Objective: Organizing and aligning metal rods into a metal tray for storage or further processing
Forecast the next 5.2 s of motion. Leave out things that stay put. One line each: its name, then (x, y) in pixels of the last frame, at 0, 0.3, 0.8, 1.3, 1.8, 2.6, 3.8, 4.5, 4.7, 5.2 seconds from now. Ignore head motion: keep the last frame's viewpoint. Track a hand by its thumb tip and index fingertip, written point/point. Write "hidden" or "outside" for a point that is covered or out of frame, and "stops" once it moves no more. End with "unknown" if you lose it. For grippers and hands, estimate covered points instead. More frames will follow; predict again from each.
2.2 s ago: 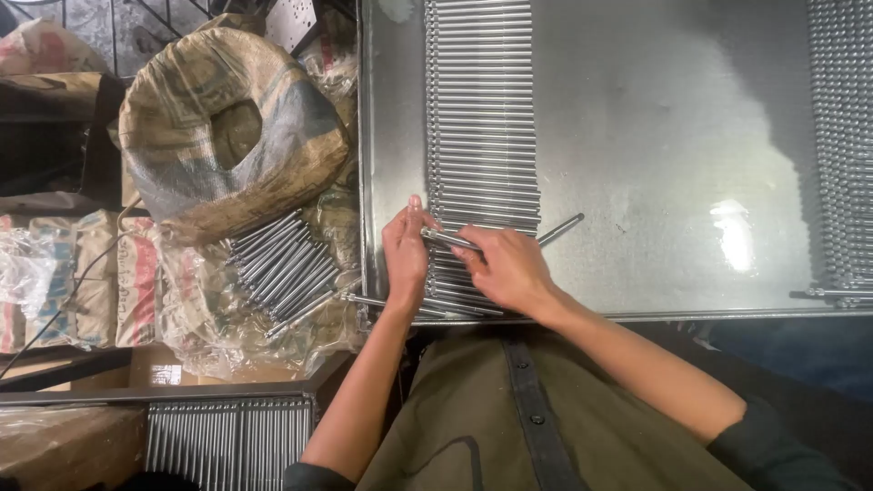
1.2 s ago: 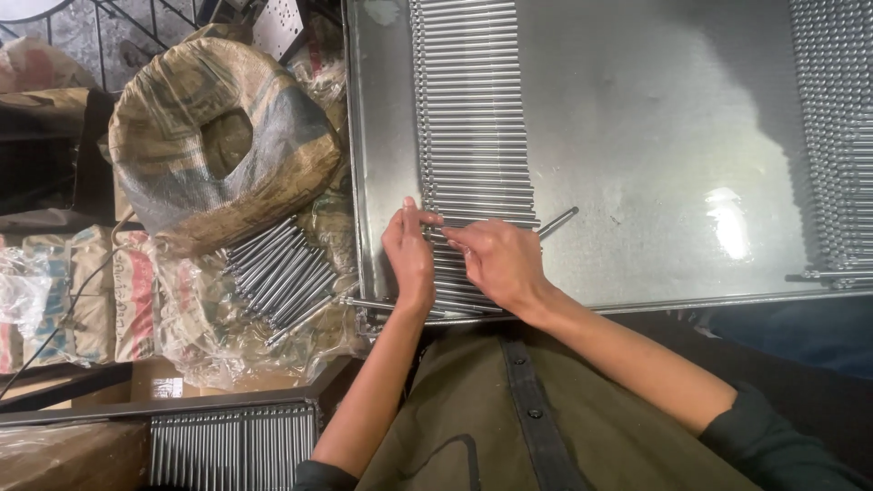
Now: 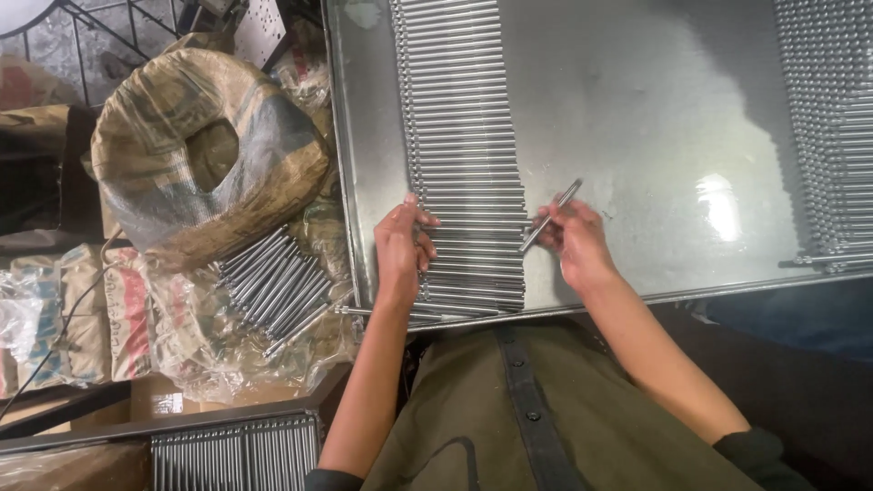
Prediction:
steel rod: (550, 217) (459, 243) hidden hidden hidden hidden hidden hidden hidden hidden
small metal ring gauge: hidden (424, 229) (424, 224) (425, 219) (386, 220) (451, 189) (396, 217) (396, 208) (394, 193) (427, 171)
bundle of steel rods: hidden hidden hidden hidden hidden (842, 141) (682, 187) (648, 234) (640, 167) (590, 141)
left hand: (409, 198)/(424, 222) (405, 182)/(431, 214) (374, 197)/(376, 209) (450, 216)/(418, 176) (406, 200)/(397, 197) (465, 163)/(460, 164) (393, 193)/(398, 192) (386, 184)/(398, 186) (391, 171)/(394, 169) (416, 149)/(434, 164)
right hand: (552, 204)/(552, 199) (466, 247)/(448, 231) (459, 242)/(455, 225) (526, 193)/(555, 148) outside (808, 167)/(826, 113) (696, 119)/(746, 98) (640, 192)/(634, 189) (616, 155)/(627, 150) (575, 167)/(577, 155)

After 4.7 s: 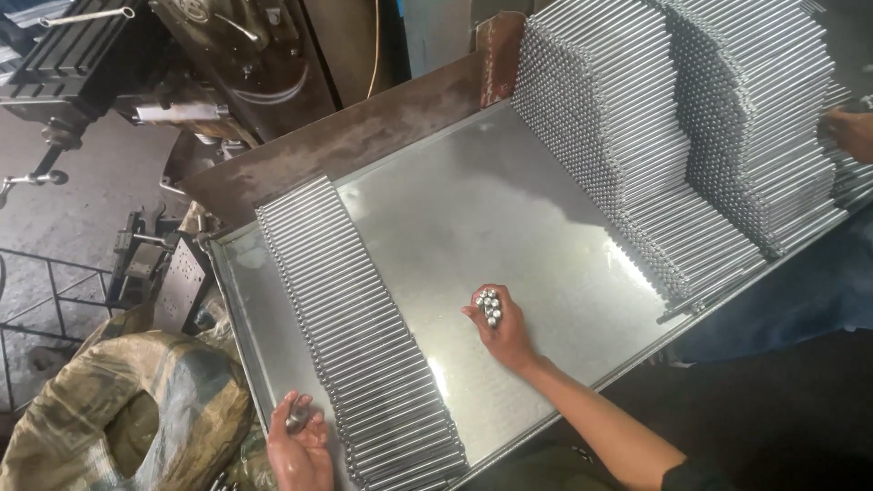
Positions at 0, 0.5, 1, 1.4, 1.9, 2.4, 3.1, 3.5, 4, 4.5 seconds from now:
small metal ring gauge: (296, 417) (320, 386) (317, 398) hidden hidden hidden hidden hidden hidden hidden
bundle of steel rods: (490, 310) (451, 299) (350, 383) (341, 399) (350, 373) (344, 380) (339, 376) (335, 389) (335, 375) (329, 395)
left hand: (287, 400)/(291, 396) (305, 371)/(323, 378) (299, 367)/(317, 385) (287, 377)/(316, 396) (272, 370)/(303, 375) (274, 379)/(304, 390) (256, 365)/(291, 369) (281, 373)/(303, 392) (248, 377)/(282, 380) (282, 368)/(301, 391)
right hand: (466, 310)/(476, 299) (448, 324)/(448, 312) (353, 420)/(369, 417) (353, 415)/(365, 414) (387, 368)/(356, 355) (369, 397)/(360, 384) (373, 380)/(334, 366) (338, 421)/(333, 408) (369, 372)/(327, 360) (331, 421)/(346, 423)

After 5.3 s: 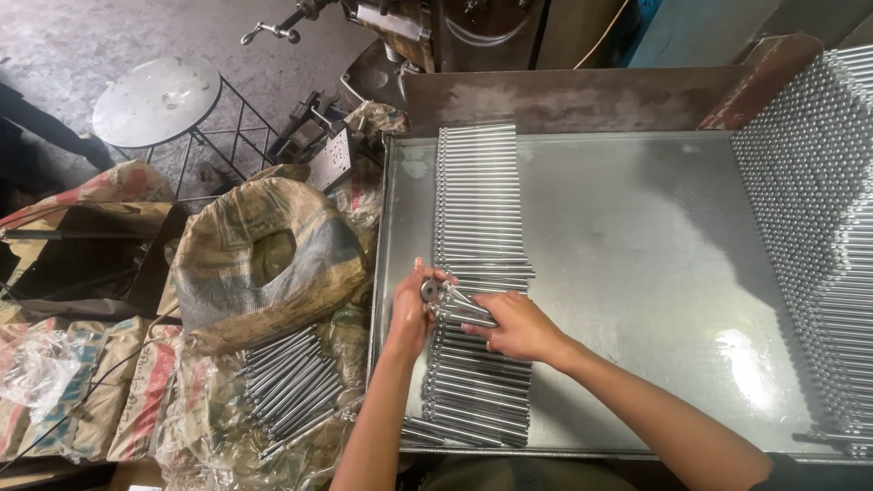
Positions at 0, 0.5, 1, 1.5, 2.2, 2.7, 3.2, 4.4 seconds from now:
small metal ring gauge: (430, 291) (428, 291) (425, 292) (423, 292) hidden hidden hidden (412, 290)
bundle of steel rods: (471, 308) (469, 300) (470, 293) (473, 299) (465, 300) (473, 310) (473, 318) (503, 347)
left hand: (418, 258)/(448, 276) (432, 271)/(446, 293) (423, 261)/(442, 282) (408, 260)/(438, 277) (400, 272)/(425, 287) (425, 271)/(449, 295) (424, 272)/(444, 297) (432, 270)/(427, 262)
right hand: (468, 330)/(476, 327) (468, 323)/(475, 318) (482, 307)/(473, 287) (468, 311)/(467, 308) (474, 306)/(467, 302) (466, 317)/(470, 323) (457, 325)/(447, 317) (499, 370)/(483, 330)

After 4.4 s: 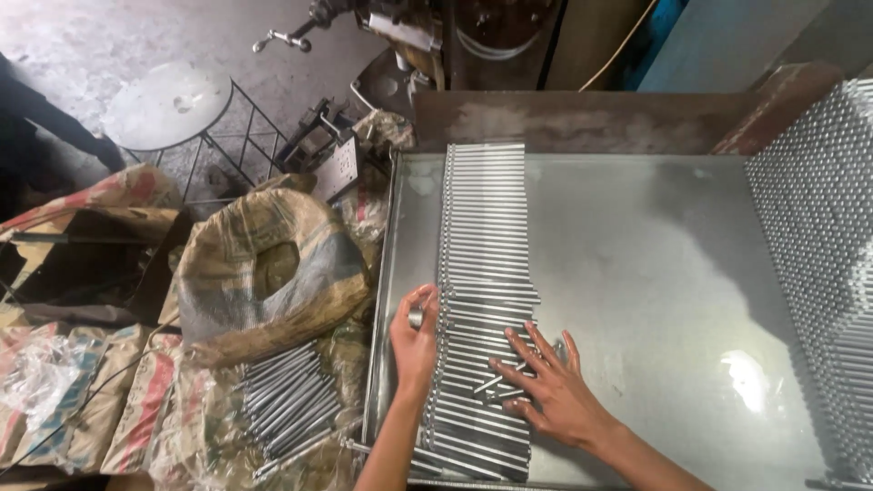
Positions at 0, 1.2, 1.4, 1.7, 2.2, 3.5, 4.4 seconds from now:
small metal ring gauge: (416, 316) (434, 307) (436, 303) (437, 297) (437, 283) (442, 276) (438, 212)
left hand: (438, 298)/(432, 287) (459, 294)/(436, 268) (462, 292)/(437, 265) (463, 287)/(437, 261) (462, 274)/(439, 247) (465, 267)/(442, 241) (456, 210)/(441, 184)
right hand: (503, 403)/(487, 360) (503, 352)/(490, 311) (518, 347)/(508, 309) (507, 334)/(493, 295) (504, 318)/(490, 278) (504, 309)/(490, 267) (494, 237)/(488, 205)

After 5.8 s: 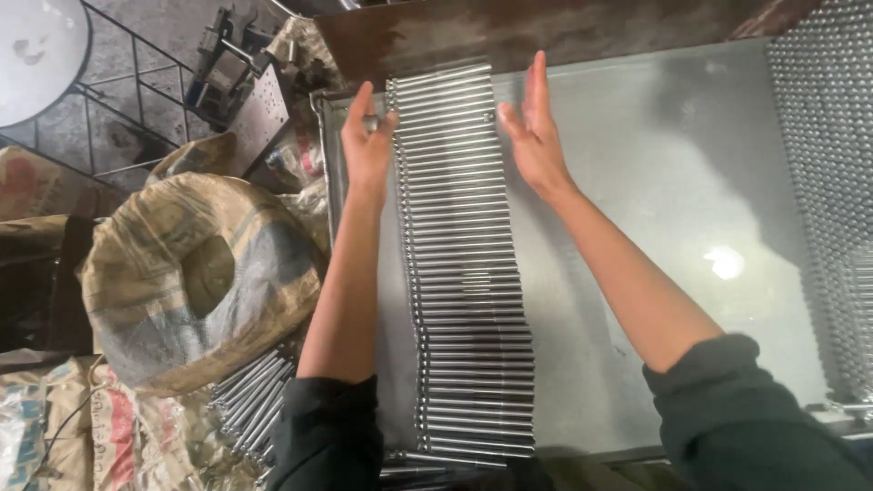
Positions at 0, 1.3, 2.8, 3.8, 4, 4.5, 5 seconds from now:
small metal ring gauge: (372, 124) (418, 430) (389, 444) (444, 376) hidden hidden hidden
bundle of steel rods: hidden hidden outside (523, 457) (478, 438) (430, 364) (444, 292)
left hand: (394, 117)/(366, 84) (408, 398)/(421, 416) (376, 417)/(390, 424) (443, 339)/(461, 357) (395, 333)/(419, 350) (342, 317)/(390, 328) (325, 295)/(361, 320)
right hand: (505, 102)/(542, 54) outside outside outside/(509, 473) (448, 477)/(465, 446) (428, 410)/(448, 379) (473, 304)/(447, 277)

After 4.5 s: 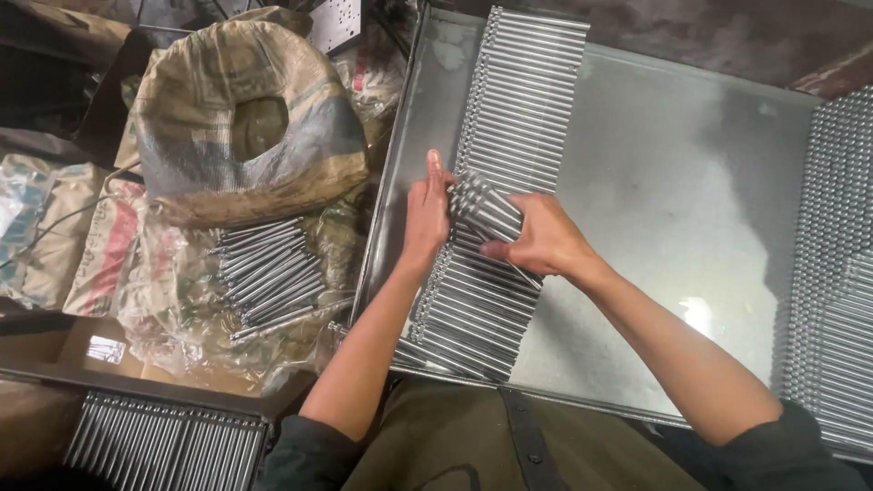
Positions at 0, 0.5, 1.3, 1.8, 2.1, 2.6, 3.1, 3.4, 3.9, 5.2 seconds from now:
small metal ring gauge: hidden hidden (435, 205) (443, 206) (448, 206) (450, 206) (452, 207) (454, 210) (454, 206) (443, 193)
bundle of steel rods: (491, 218) (502, 188) (500, 251) (505, 242) (494, 235) (500, 223) (509, 237) (507, 239) (524, 229) (497, 220)
left hand: (426, 156)/(453, 192) (411, 138)/(432, 175) (432, 165)/(454, 196) (458, 174)/(458, 211) (458, 167)/(464, 206) (412, 142)/(431, 174) (453, 162)/(467, 203) (439, 158)/(464, 203) (437, 155)/(468, 206) (438, 163)/(456, 195)
right hand: (476, 256)/(500, 239) (521, 209)/(511, 173) (480, 282)/(489, 277) (486, 274)/(503, 272) (501, 263)/(510, 252) (527, 243)/(525, 220) (498, 272)/(515, 268) (501, 277)/(522, 265) (496, 262)/(515, 251) (529, 234)/(519, 216)

